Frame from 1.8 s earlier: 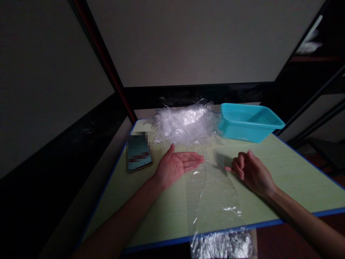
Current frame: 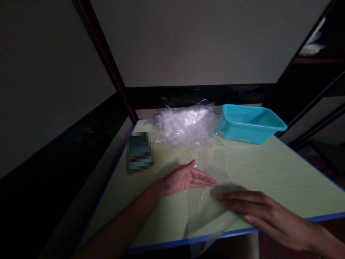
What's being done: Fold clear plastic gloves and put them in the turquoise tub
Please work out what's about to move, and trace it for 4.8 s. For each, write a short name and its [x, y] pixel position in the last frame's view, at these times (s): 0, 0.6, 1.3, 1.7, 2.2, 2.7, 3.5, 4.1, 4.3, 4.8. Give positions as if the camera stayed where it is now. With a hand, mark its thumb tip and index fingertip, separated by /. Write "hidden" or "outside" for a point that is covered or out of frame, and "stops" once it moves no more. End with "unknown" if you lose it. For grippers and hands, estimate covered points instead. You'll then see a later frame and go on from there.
clear plastic glove: [211, 198] [209, 168] [207, 167] [207, 170] [207, 172] [207, 170] [208, 169] [211, 169] [208, 169] [207, 170]
left hand: [195, 159]/[214, 181] [192, 158]/[211, 178] [197, 163]/[209, 168] [198, 164]/[210, 170] [197, 164]/[209, 170] [189, 157]/[185, 149] [188, 158]/[185, 144] [203, 176]/[207, 163] [220, 202]/[213, 171] [230, 228]/[215, 174]
right hand: [243, 221]/[222, 208] [222, 150]/[221, 162] [223, 167]/[227, 170] [223, 168]/[227, 171] [224, 168]/[217, 154] [222, 167]/[216, 161] [221, 165]/[217, 160] [224, 165]/[218, 161] [219, 195]/[213, 170] [223, 219]/[216, 181]

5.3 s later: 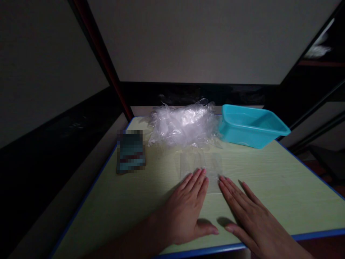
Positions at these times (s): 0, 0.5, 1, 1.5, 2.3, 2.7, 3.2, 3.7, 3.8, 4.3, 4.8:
clear plastic glove: [202, 173] [203, 175] [202, 178] [201, 188] [196, 191] [194, 190] [194, 185] [199, 186] [198, 187] [196, 190] [198, 193]
left hand: [221, 236]/[210, 181] [203, 231]/[202, 188] [192, 211]/[196, 185] [187, 205]/[185, 179] [187, 213]/[180, 179] [189, 217]/[179, 178] [183, 211]/[177, 178] [182, 207]/[177, 178] [182, 206]/[176, 177] [184, 209]/[178, 177] [179, 212]/[179, 185]
right hand: [224, 224]/[220, 187] [233, 211]/[224, 192] [221, 244]/[217, 213] [202, 236]/[187, 225] [209, 231]/[202, 199] [180, 217]/[177, 172] [181, 212]/[178, 169] [195, 181]/[196, 154] [196, 179]/[197, 153] [197, 202]/[190, 182] [219, 213]/[209, 198]

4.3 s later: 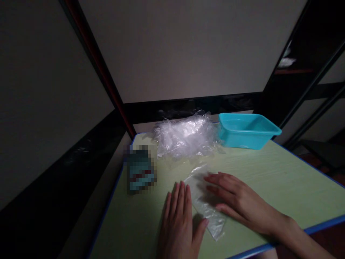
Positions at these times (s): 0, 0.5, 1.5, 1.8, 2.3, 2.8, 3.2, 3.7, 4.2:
clear plastic glove: [210, 198] [213, 200] [212, 194] [212, 193] [212, 190] [213, 190] [213, 196] [230, 233] [215, 204]
left hand: [202, 219]/[191, 187] [198, 224]/[193, 195] [192, 218]/[200, 204] [191, 218]/[199, 205] [191, 218]/[199, 205] [190, 216]/[199, 204] [187, 211]/[195, 216] [191, 197]/[190, 204] [183, 190]/[180, 176]
right hand: [214, 208]/[204, 190] [237, 218]/[224, 204] [234, 230]/[240, 241] [237, 229]/[240, 239] [252, 233]/[235, 222] [241, 224]/[228, 215] [244, 217]/[234, 215] [253, 204]/[251, 212] [229, 179]/[231, 186]

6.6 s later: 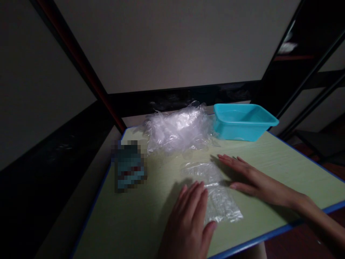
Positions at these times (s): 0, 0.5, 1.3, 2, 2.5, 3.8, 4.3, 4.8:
left hand: [203, 215]/[206, 189] [260, 253]/[248, 219] [253, 239]/[246, 219] [244, 223]/[246, 219] [250, 242]/[244, 211] [192, 216]/[192, 183] [193, 215]/[189, 182] [197, 217]/[189, 182]
right hand: [231, 191]/[219, 159] [225, 189]/[216, 162] [213, 160]/[211, 148] [214, 159]/[213, 150] [219, 163]/[212, 152] [218, 207]/[208, 169] [211, 211]/[202, 172] [212, 211]/[203, 172]

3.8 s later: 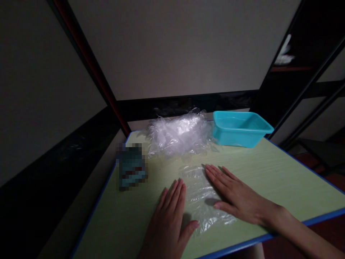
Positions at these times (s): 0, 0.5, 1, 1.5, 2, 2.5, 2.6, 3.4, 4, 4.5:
left hand: [188, 218]/[189, 185] [189, 217]/[186, 184] [193, 219]/[186, 184] [198, 212]/[188, 181] [198, 212]/[188, 182] [191, 211]/[188, 182] [188, 214]/[190, 186] [183, 218]/[192, 199] [183, 218]/[193, 200] [182, 217]/[191, 202]
right hand: [213, 209]/[205, 172] [206, 213]/[199, 175] [207, 213]/[200, 175] [208, 214]/[201, 175] [209, 203]/[203, 169] [219, 187]/[209, 169] [223, 191]/[212, 178] [253, 227]/[239, 226] [253, 221]/[229, 211] [247, 221]/[232, 217]

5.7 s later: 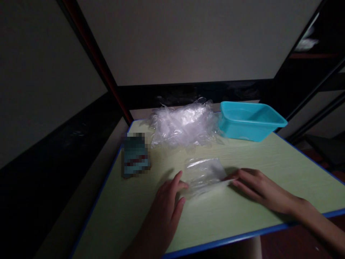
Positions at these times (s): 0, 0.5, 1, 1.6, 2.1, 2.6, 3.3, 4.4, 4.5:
clear plastic glove: [206, 178] [204, 170] [203, 170] [204, 170] [203, 174] [195, 177] [193, 177] [194, 179] [194, 180]
left hand: [180, 197]/[183, 173] [182, 178]/[175, 160] [184, 179]/[172, 160] [180, 181]/[170, 159] [181, 188]/[182, 170] [212, 221]/[215, 188] [222, 246]/[220, 193] [206, 250]/[214, 201] [205, 256]/[214, 204]
right hand: [233, 183]/[228, 185] [218, 159]/[220, 165] [218, 161]/[215, 154] [220, 163]/[217, 162] [220, 173]/[223, 175] [233, 209]/[221, 197] [229, 208]/[217, 193] [228, 212]/[216, 191] [229, 212]/[216, 191]

